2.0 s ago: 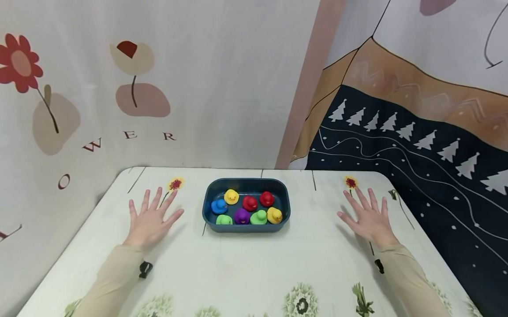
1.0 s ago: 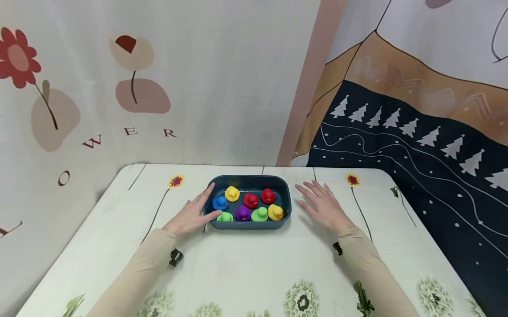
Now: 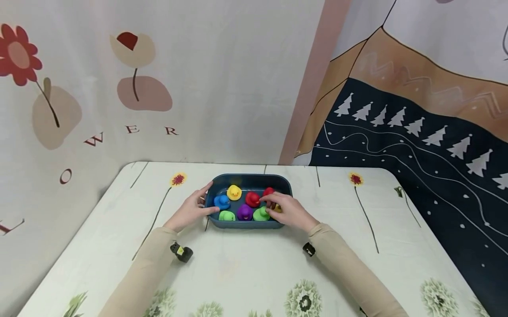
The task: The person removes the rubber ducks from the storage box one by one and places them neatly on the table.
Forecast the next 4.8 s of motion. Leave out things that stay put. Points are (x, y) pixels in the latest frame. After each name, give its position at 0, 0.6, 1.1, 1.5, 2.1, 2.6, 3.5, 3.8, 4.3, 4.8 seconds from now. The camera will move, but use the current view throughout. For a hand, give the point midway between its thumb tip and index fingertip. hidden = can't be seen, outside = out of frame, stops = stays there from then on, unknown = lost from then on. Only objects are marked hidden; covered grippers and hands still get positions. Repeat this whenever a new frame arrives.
green rubber duck: (262, 214) (261, 214) (258, 214) (263, 209) (290, 196) (309, 199) (324, 205) (330, 204) (337, 200) (340, 196)
right hand: (256, 207) (256, 211) (255, 214) (258, 209) (286, 195) (304, 199) (321, 203) (326, 201) (332, 196) (337, 194)

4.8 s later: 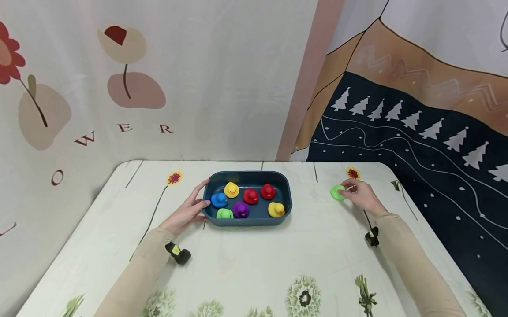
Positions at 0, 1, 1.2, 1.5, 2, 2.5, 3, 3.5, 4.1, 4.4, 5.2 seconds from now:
right hand: (335, 189) (334, 189) (334, 185) (328, 182) (306, 183) (288, 180) (266, 187) (247, 191) (244, 196) stops

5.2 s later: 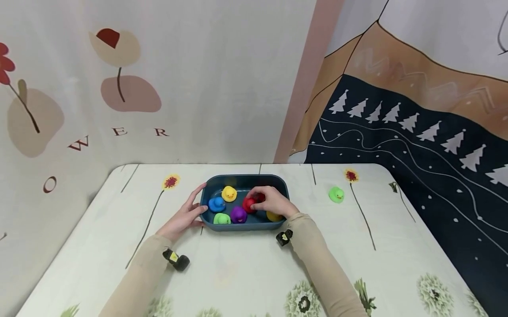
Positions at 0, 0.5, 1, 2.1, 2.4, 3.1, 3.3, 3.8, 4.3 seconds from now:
red rubber duck: (249, 204) (249, 203) (253, 200) (283, 197) (293, 193) (305, 192) (308, 193) (317, 192) (319, 193)
right hand: (242, 204) (242, 202) (247, 198) (279, 195) (289, 192) (301, 190) (304, 190) (313, 189) (316, 191)

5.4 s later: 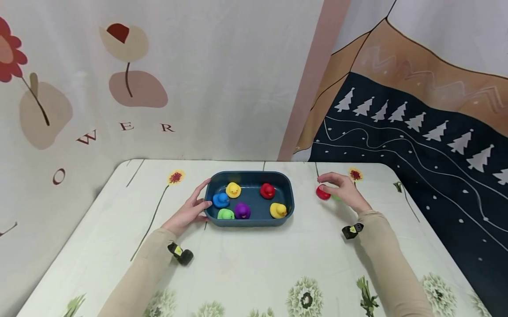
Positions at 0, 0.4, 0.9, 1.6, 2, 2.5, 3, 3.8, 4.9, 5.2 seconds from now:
right hand: (313, 183) (297, 187) (283, 188) (264, 195) (256, 199) (244, 203) (237, 207) (235, 213) (237, 208) (240, 206)

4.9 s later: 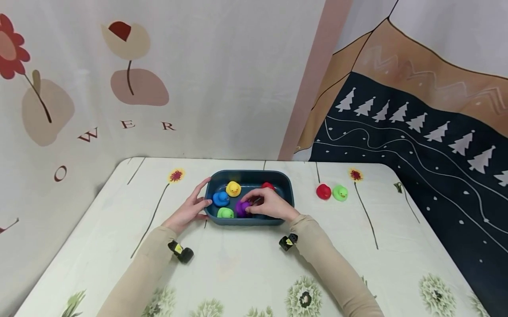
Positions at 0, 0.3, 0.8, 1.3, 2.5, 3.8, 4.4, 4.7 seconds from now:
purple rubber duck: (243, 208) (245, 206) (252, 202) (260, 199) (286, 189) (307, 186) stops
right hand: (237, 207) (240, 205) (247, 201) (255, 196) (282, 186) (302, 183) stops

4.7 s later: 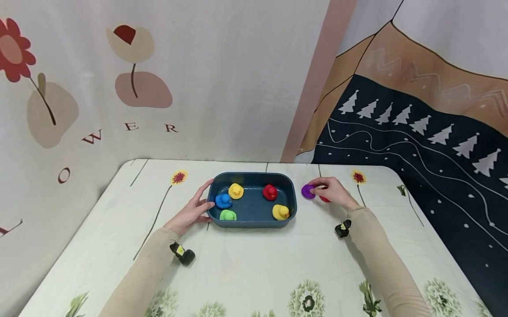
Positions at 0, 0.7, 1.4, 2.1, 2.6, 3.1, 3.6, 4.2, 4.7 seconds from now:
yellow rubber duck: (280, 212) (280, 212) (280, 212) (280, 212) (280, 212) (280, 212) (279, 212) (276, 210) (277, 201)
right hand: (303, 188) (306, 185) (297, 185) (283, 196) (277, 205) (274, 212) (272, 211) (269, 208) (270, 199)

